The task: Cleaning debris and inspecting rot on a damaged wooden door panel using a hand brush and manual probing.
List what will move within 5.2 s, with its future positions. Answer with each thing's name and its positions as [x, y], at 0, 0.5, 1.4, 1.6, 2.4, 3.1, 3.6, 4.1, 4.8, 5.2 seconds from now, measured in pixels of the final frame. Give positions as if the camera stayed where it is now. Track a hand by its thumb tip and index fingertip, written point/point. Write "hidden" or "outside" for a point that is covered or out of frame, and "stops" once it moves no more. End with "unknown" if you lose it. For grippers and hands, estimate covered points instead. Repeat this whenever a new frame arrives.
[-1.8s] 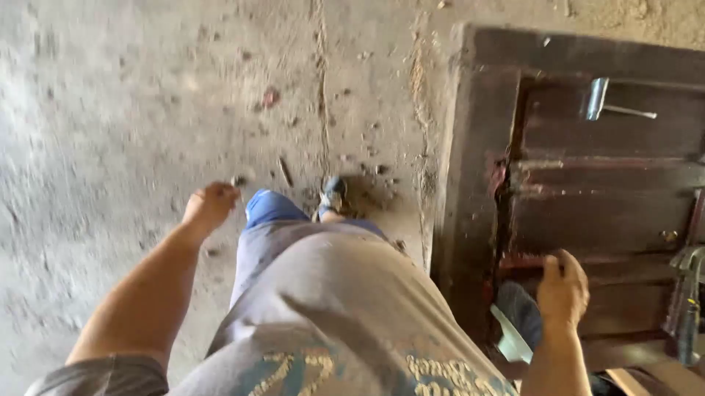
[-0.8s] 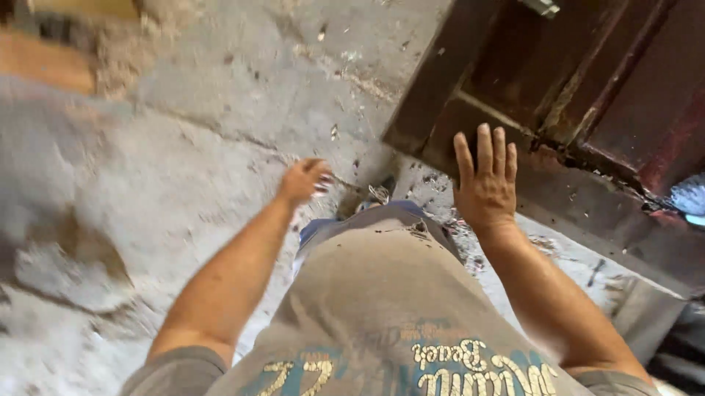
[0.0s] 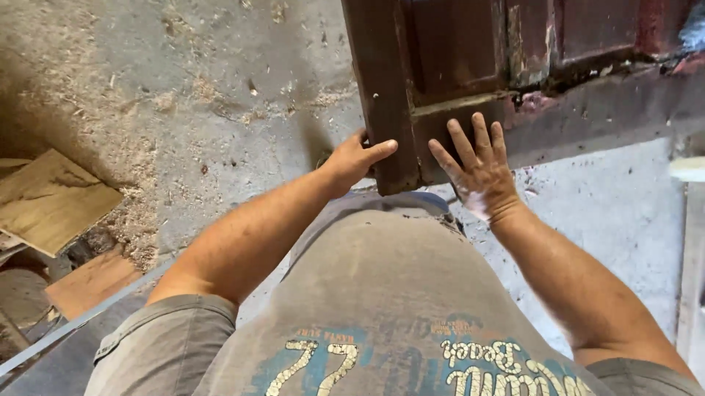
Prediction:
left hand: [399, 141]/[386, 137] [404, 138]/[396, 137] [403, 142]/[400, 127] [406, 142]/[400, 128] [341, 171]/[334, 168] [287, 179]/[284, 177] [339, 158]/[341, 155] [472, 152]/[475, 147] [507, 86]/[511, 83] [546, 86]/[554, 77]
right hand: [456, 157]/[429, 141] [456, 156]/[428, 137] [456, 154]/[430, 136] [455, 154]/[430, 136] [454, 153]/[430, 137] [441, 214]/[444, 185] [473, 281]/[483, 266] [581, 245]/[587, 232] [567, 228]/[571, 215] [574, 222]/[576, 211]

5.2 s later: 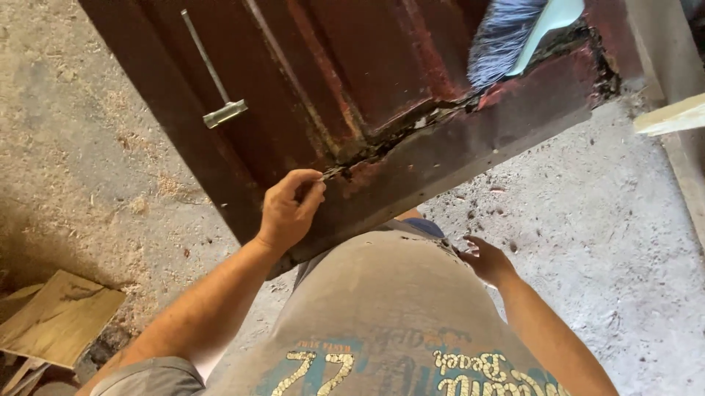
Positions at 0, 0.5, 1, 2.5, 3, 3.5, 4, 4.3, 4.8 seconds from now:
pale green broom head with blue bristles: [531, 22] [531, 22] outside [618, 145] [558, 172] [599, 157] [629, 193] [642, 162] [625, 208]
left hand: [319, 185]/[321, 178] [572, 100]/[603, 47] [559, 31]/outside [687, 145]/[676, 138] [597, 181]/[618, 158] [675, 166]/outside [593, 178]/[605, 158] [581, 177]/[587, 160] [581, 176]/[579, 163]
right hand: [460, 255]/[466, 239] [564, 222]/[564, 209] [558, 259]/[557, 251] [556, 255]/[553, 247] [645, 210]/[616, 189] [671, 190]/[664, 175] [674, 219]/[681, 202] [697, 194]/outside [677, 239]/[671, 222]

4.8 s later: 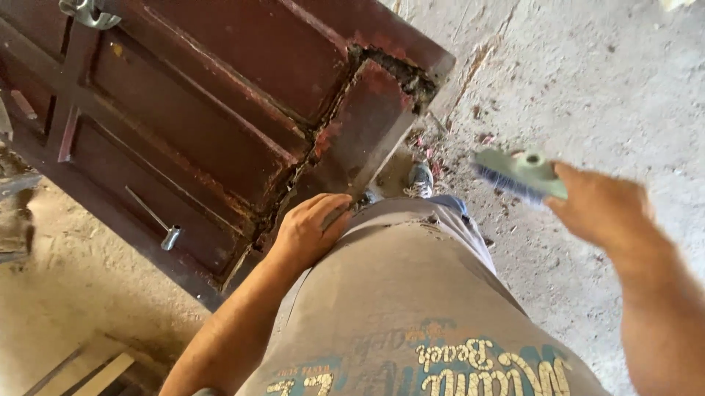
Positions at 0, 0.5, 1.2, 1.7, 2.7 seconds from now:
pale green broom head with blue bristles: [524, 176] [490, 108] [497, 149] [448, 96] [565, 80]
left hand: [349, 213]/[349, 200] [347, 216]/[349, 201] [349, 211]/[350, 197] [345, 207]/[348, 193] [346, 199]/[348, 185]
right hand: [551, 207]/[549, 185] [519, 134]/[530, 113] [512, 183]/[533, 152] [468, 129]/[483, 91] [554, 117]/[592, 97]

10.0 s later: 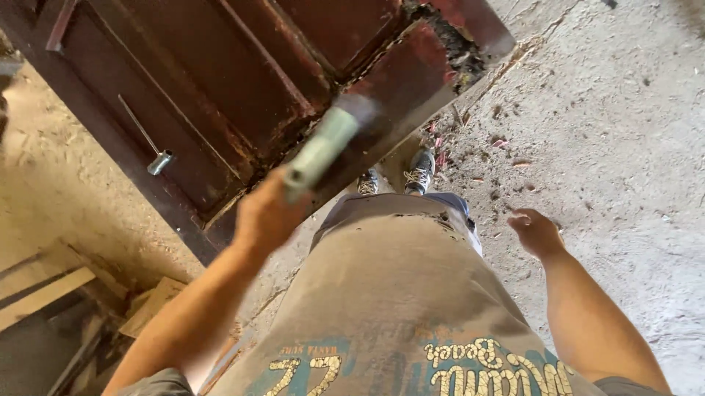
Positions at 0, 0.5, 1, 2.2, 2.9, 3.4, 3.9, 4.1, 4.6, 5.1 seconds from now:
pale green broom head with blue bristles: [316, 156] [313, 110] [287, 150] [378, 221] [371, 228] [174, 301] [367, 236] [256, 240] [175, 288] [122, 277]
left hand: [311, 194]/[292, 174] [304, 161]/[288, 140] [278, 187]/[261, 162] [374, 263]/[359, 241] [357, 272]/[347, 249] [196, 299]/[185, 312] [358, 269]/[348, 240] [269, 272]/[251, 261] [193, 315]/[186, 304] [125, 300]/[123, 286]
right hand: [509, 220]/[513, 213] [469, 229]/[474, 220] [425, 260]/[435, 250] [551, 230]/[555, 223] [554, 218]/[556, 209] [579, 251]/[571, 241] [532, 244]/[531, 233] [503, 227]/[500, 219] [472, 229]/[464, 210] [473, 251]/[450, 232]

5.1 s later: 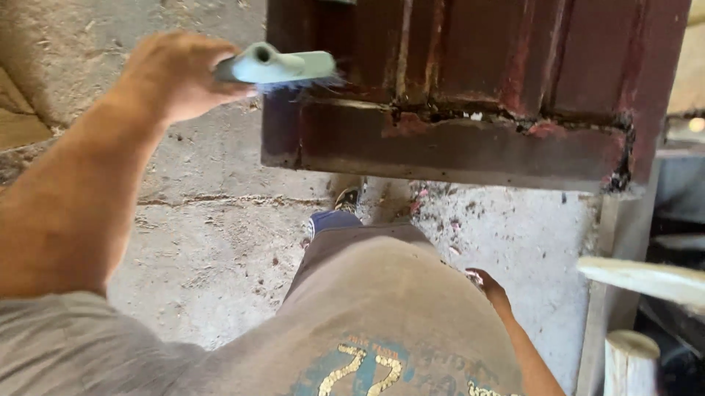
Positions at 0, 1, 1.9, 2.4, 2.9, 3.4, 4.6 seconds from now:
pale green broom head with blue bristles: [270, 69] [488, 53] [440, 40] [427, 20] [306, 22] [317, 15] [297, 29]
left hand: [251, 96]/[246, 77] [460, 79]/[454, 42] [424, 52]/[419, 26] [404, 32]/[397, 17] [285, 50]/[275, 42] [291, 44]/[281, 31] [274, 60]/[265, 43]
right hand: [486, 297]/[468, 272] [488, 294]/[483, 287] [440, 294]/[439, 285] [462, 188]/[466, 186] [441, 101]/[459, 102] [450, 108]/[456, 118] [434, 101]/[439, 104]

